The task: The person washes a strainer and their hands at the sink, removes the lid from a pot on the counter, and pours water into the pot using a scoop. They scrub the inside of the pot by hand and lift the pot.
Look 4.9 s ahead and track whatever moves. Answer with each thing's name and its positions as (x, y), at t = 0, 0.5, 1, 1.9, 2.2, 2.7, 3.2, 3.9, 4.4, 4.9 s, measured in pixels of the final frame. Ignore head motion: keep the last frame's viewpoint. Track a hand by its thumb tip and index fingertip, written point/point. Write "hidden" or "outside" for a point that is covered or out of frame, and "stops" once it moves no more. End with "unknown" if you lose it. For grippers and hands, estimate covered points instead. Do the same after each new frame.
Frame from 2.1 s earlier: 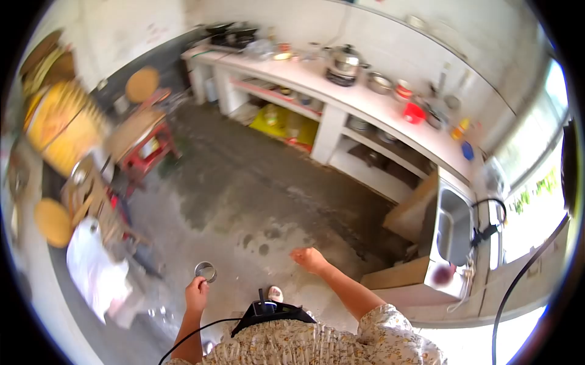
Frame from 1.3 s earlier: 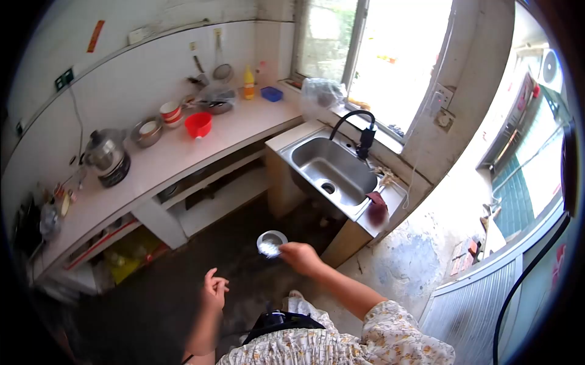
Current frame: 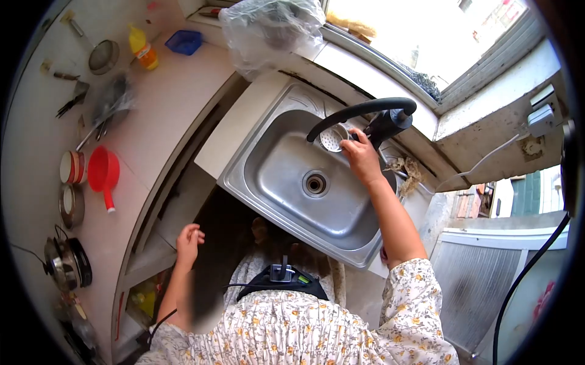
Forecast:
small round metal sink strainer: (334, 138) (326, 179) (347, 194) (360, 185) (360, 185) (360, 185) (359, 185) (348, 186) (339, 185) (316, 184)
left hand: (196, 232)/(198, 228) (300, 150)/(303, 155) (320, 152)/(320, 162) (305, 142)/(310, 150) (288, 136)/(297, 139) (316, 129)/(326, 137) (315, 149)/(320, 155) (324, 153)/(322, 163) (311, 145)/(313, 150) (308, 144)/(311, 154)
right hand: (343, 151)/(344, 146) (337, 186)/(341, 187) (351, 206)/(353, 203) (329, 173)/(328, 172) (299, 134)/(296, 136) (322, 139)/(313, 139) (360, 192)/(366, 194) (351, 193)/(353, 192) (345, 192)/(347, 190) (325, 189)/(327, 187)

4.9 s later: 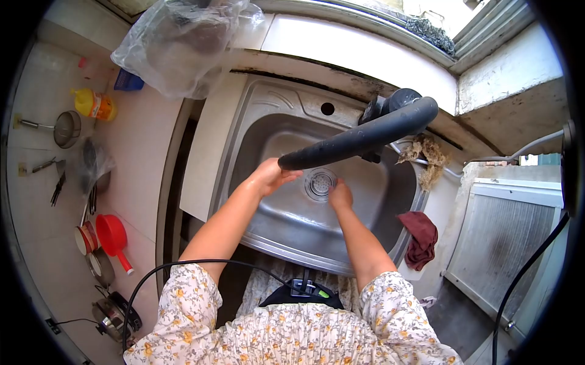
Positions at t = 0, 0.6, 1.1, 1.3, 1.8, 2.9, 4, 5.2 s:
black faucet lever: (370, 157) (370, 157) (370, 157) (356, 157) (373, 172) (371, 167) stops
maroon cloth: (420, 239) (420, 239) (420, 239) (420, 239) (420, 239) (438, 240) (329, 265) (339, 288)
left hand: (293, 155)/(301, 163) (284, 158)/(292, 159) (272, 166)/(280, 167) (285, 165)/(296, 164) (285, 193)/(289, 179) (348, 269)/(351, 262) (356, 268)/(355, 249) (313, 269)/(330, 268)
right hand: (333, 189)/(335, 184) (301, 158)/(299, 155) (312, 154)/(310, 148) (346, 156)/(350, 136) (363, 167)/(359, 150) (460, 240)/(456, 234) (346, 277)/(332, 269) (333, 311)/(316, 308)

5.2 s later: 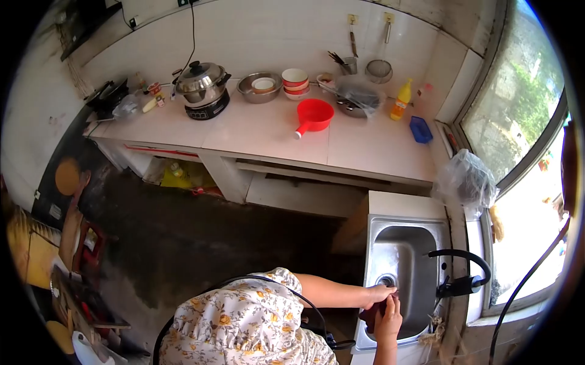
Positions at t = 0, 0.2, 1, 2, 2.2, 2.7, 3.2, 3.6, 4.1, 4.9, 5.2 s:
maroon cloth: (375, 312) (382, 305) (418, 358) hidden hidden hidden hidden hidden hidden hidden hidden
steel pot lid with black knob: (199, 76) (199, 76) (199, 76) (199, 76) (199, 76) (199, 76) (199, 76) (199, 78) (210, 56) (258, 133) (262, 130)
left hand: (397, 287)/(398, 297) (399, 288)/(401, 290) (344, 272)/(345, 271) (224, 265)/(223, 262) (198, 255)/(196, 255) (165, 260)/(168, 263) (157, 243)/(157, 243) (153, 208)/(154, 209) (142, 176)/(143, 176) (165, 91)/(167, 89) (174, 86)/(175, 84)
right hand: (382, 310)/(390, 296) (388, 309)/(397, 295) (424, 362)/(428, 357) (373, 346)/(378, 344) (328, 323)/(332, 319) (277, 226)/(278, 227) (201, 110)/(201, 109) (186, 65)/(187, 59) (199, 43)/(201, 35) (246, 117)/(250, 107) (239, 103)/(243, 94)

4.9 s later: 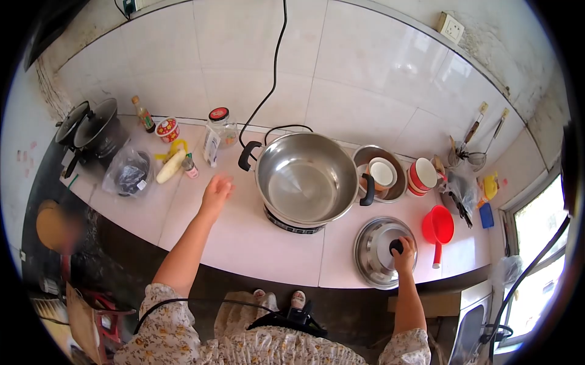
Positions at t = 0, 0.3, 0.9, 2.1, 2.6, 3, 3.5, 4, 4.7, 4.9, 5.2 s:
steel pot with black handles: (306, 180) (306, 180) (318, 186) (323, 182) stops
red plastic water scoop: (438, 225) (438, 225) (438, 225) (455, 237) (475, 286) (480, 316) (479, 328) (477, 329) (476, 324) (483, 316) (472, 328)
left hand: (227, 183)/(227, 173) (240, 166)/(236, 156) (252, 188)/(248, 177) (419, 280)/(419, 273) (464, 304)/(461, 302) (474, 325)/(471, 323) (472, 331)/(468, 332) (471, 332)/(467, 332) (470, 331)/(467, 328) (473, 326)/(477, 317) (468, 330)/(466, 331)
right hand: (394, 252)/(401, 239) (391, 234)/(398, 222) (384, 218)/(387, 206) (447, 286)/(457, 274) (465, 333)/(467, 330) (485, 343)/(491, 341) (478, 342)/(485, 336) (468, 353)/(470, 352) (459, 362)/(459, 361) (460, 359)/(459, 357) (488, 359)/(491, 358)

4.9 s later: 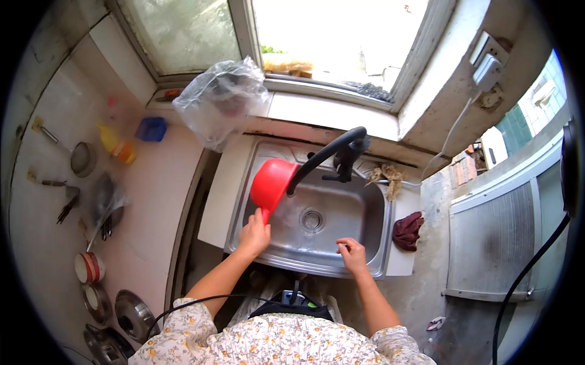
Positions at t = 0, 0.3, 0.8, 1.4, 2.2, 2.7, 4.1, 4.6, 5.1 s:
black faucet lever: (334, 178) (334, 178) (334, 178) (342, 166) (347, 176) stops
red plastic water scoop: (273, 184) (290, 212) (292, 212) (285, 208) (291, 209) (293, 212) (280, 216) (287, 213) (288, 210)
left hand: (269, 228)/(259, 211) (276, 235)/(277, 238) (282, 243)/(282, 244) (280, 246)/(278, 245) (286, 247)/(283, 246) (288, 249)/(285, 247) (284, 248)/(282, 247) (287, 246)/(285, 246) (288, 244)/(285, 244)
right hand: (340, 246)/(339, 243) (391, 197)/(395, 188) (392, 163)/(397, 148) (331, 175)/(327, 171) (345, 180)/(349, 174) (347, 180)/(348, 174) (341, 234)/(338, 233) stops

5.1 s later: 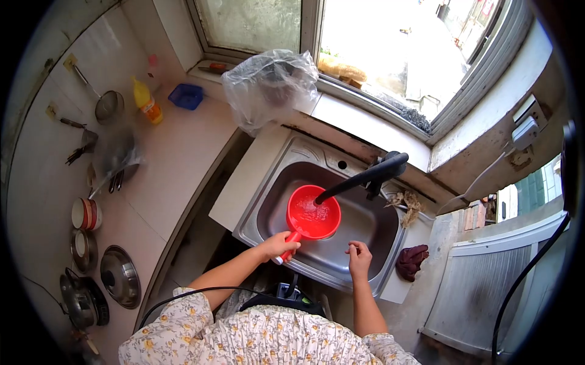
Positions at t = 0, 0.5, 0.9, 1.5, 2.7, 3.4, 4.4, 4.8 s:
red plastic water scoop: (314, 212) (311, 214) (312, 214) (306, 217) (306, 216) hidden (310, 213) (299, 208)
right hand: (353, 246)/(350, 245) (353, 234)/(351, 232) (313, 212)/(309, 203) (316, 214)/(312, 204) (315, 207)/(312, 204) (319, 214)/(318, 208) (363, 206)/(378, 190) (352, 206)/(364, 185)

